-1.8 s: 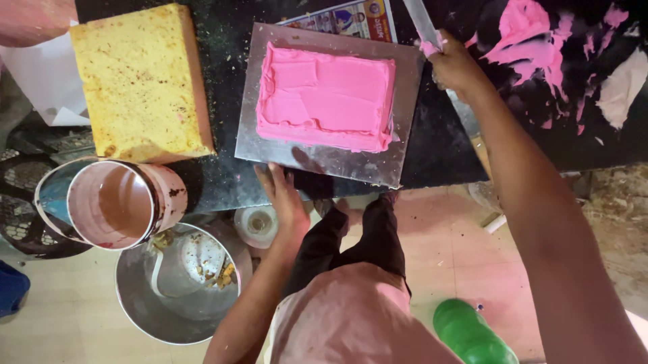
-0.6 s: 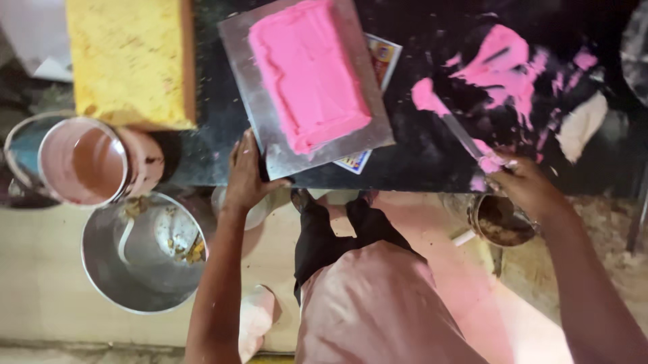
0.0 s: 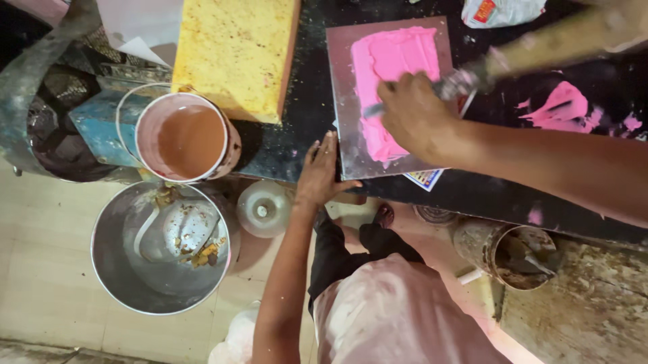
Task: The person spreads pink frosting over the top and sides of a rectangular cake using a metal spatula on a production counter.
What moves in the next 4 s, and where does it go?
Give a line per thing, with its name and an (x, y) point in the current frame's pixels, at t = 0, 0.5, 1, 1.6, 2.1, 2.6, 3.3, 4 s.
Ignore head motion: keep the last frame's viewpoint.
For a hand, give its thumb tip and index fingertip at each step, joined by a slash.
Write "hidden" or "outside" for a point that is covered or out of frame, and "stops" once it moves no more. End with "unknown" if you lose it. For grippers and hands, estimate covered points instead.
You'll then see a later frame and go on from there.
long metal spatula with wooden handle: (484, 71) (488, 60) (489, 70) outside (478, 39) (540, 174) (531, 175) (466, 73)
right hand: (414, 123)/(416, 114) (414, 106)/(420, 102) (425, 107)/(431, 103) (414, 36)/(412, 30) (408, 82)/(412, 81) (526, 165)/(531, 154) (502, 179)/(494, 165) (411, 127)/(425, 123)

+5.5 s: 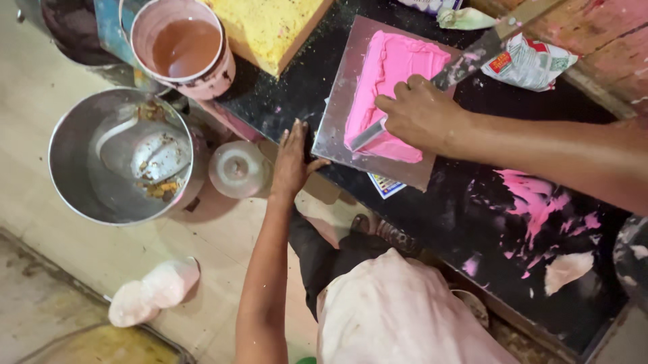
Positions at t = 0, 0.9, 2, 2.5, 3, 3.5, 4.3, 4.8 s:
pink frosted cake on silver board: (397, 96) (397, 96) (397, 96) (400, 85) (422, 107) (423, 92) stops
long metal spatula with wooden handle: (461, 67) (553, 238) (473, 171) (500, 119) (492, 220) (480, 292) (492, 252) (487, 246)
left hand: (329, 165)/(302, 123) (336, 157)/(314, 124) (305, 91)/(294, 76) (318, 120)/(298, 112) (362, 65)/(359, 48) (354, 109)/(354, 80) (354, 106)/(349, 72) (352, 107)/(345, 74)
right hand: (409, 126)/(411, 121) (545, 252)/(548, 233) (474, 142)/(469, 137) (487, 74)/(486, 73) (502, 189)/(499, 187) (488, 283)/(500, 277) (498, 243)/(511, 232) (491, 235)/(503, 218)

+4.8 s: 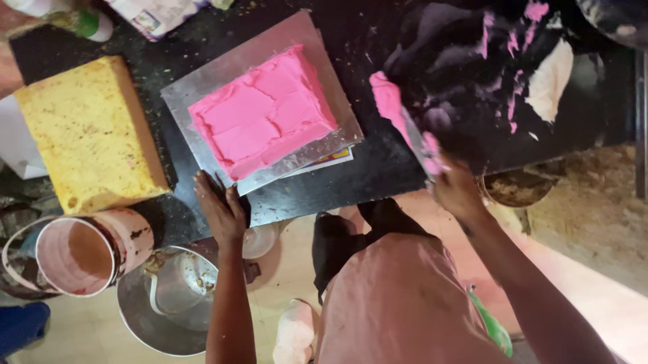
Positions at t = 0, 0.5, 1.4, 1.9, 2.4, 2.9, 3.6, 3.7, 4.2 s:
long metal spatula with wooden handle: (440, 177) (481, 151) (341, 166) (485, 133) (486, 132) (372, 169) (217, 99) (186, 75) (190, 69)
left hand: (230, 189)/(197, 177) (344, 210)/(338, 185) (329, 221)/(329, 225) (434, 189)/(432, 175) (227, 208)/(179, 200) (236, 210)/(198, 181) (228, 205)/(204, 179) stops
right hand: (436, 165)/(433, 140) (469, 156)/(469, 134) (523, 102)/(542, 79) (492, 111)/(500, 92) (481, 138)/(480, 115) (354, 174)/(337, 160) (204, 142)/(208, 141) (190, 121)/(194, 120) (190, 107)/(193, 102)

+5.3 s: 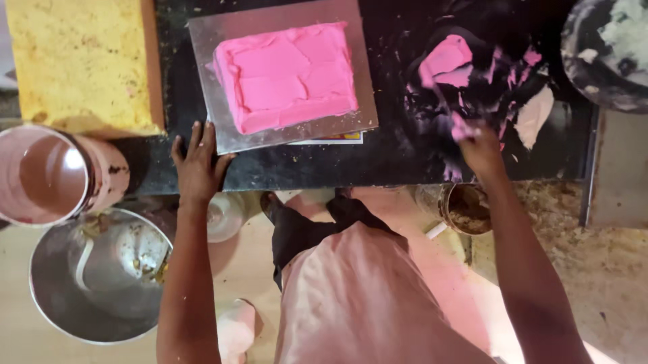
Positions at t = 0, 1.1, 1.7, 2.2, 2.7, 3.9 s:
pink frosted cake on silver board: (287, 78) (287, 78) (287, 78) (287, 78) (287, 78) (296, 62)
long metal spatula with wooden handle: (468, 142) (264, 20) outside (236, 15) outside hidden
left hand: (233, 157)/(210, 127) (224, 153)/(200, 125) (226, 156)/(202, 127) (225, 167)/(197, 142) (222, 168)/(193, 151) (210, 119)/(227, 115)
right hand: (454, 134)/(455, 124) (229, 95)/(236, 90) (232, 55)/(237, 51) (231, 107)/(233, 104) (280, 91)/(282, 83) unknown

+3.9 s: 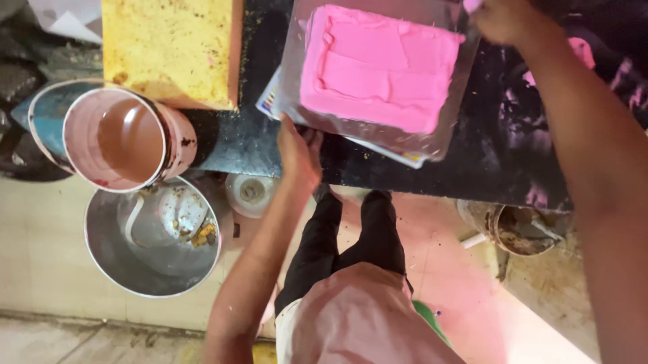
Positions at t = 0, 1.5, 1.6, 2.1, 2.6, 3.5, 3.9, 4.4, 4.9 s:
long metal spatula with wooden handle: hidden (533, 146) (526, 118) (432, 7) outside (551, 138) (535, 164) (475, 65) (466, 76)
left hand: (283, 117)/(297, 113) (324, 168)/(299, 115) (325, 170)/(299, 115) (324, 168)/(299, 117) (323, 167)/(297, 114) (325, 160)/(299, 108) (320, 162)/(290, 109) (327, 165)/(299, 110) (326, 164)/(298, 111)

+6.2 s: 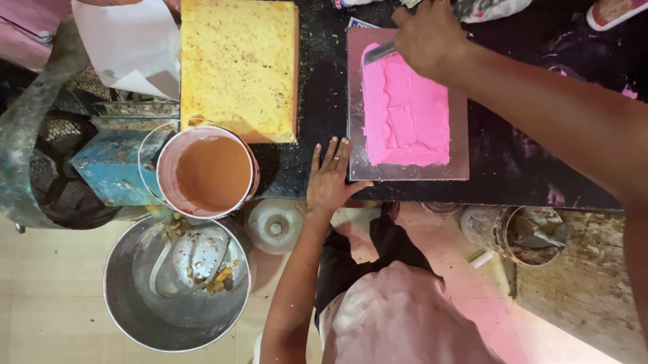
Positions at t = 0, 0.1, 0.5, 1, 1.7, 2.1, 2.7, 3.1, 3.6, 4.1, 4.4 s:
pink frosted cake on silver board: (407, 104) (407, 104) (407, 104) (407, 104) (407, 104) (407, 104) (407, 104) (407, 104) (382, 113) (391, 108) (378, 117)
long metal spatula with wooden handle: (461, 12) (453, 13) (525, 110) (525, 231) outside (581, 150) (448, 195) (519, 121) (523, 114) (527, 107) (526, 131)
left hand: (373, 186)/(344, 141) (372, 186)/(344, 141) (370, 184)/(341, 141) (364, 187)/(340, 142) (586, 194)/(579, 203) (527, 211)/(509, 224) (440, 231)/(439, 233) (477, 198)/(459, 187) (356, 185)/(325, 182) (340, 179)/(314, 179) (311, 132)/(302, 122)
right hand: (420, 49)/(424, 43) (418, 43)/(418, 39) (433, 146)/(422, 139) (522, 237)/(525, 227) outside/(644, 138) (581, 148)/(569, 138) outside (504, 121)/(501, 109) unknown

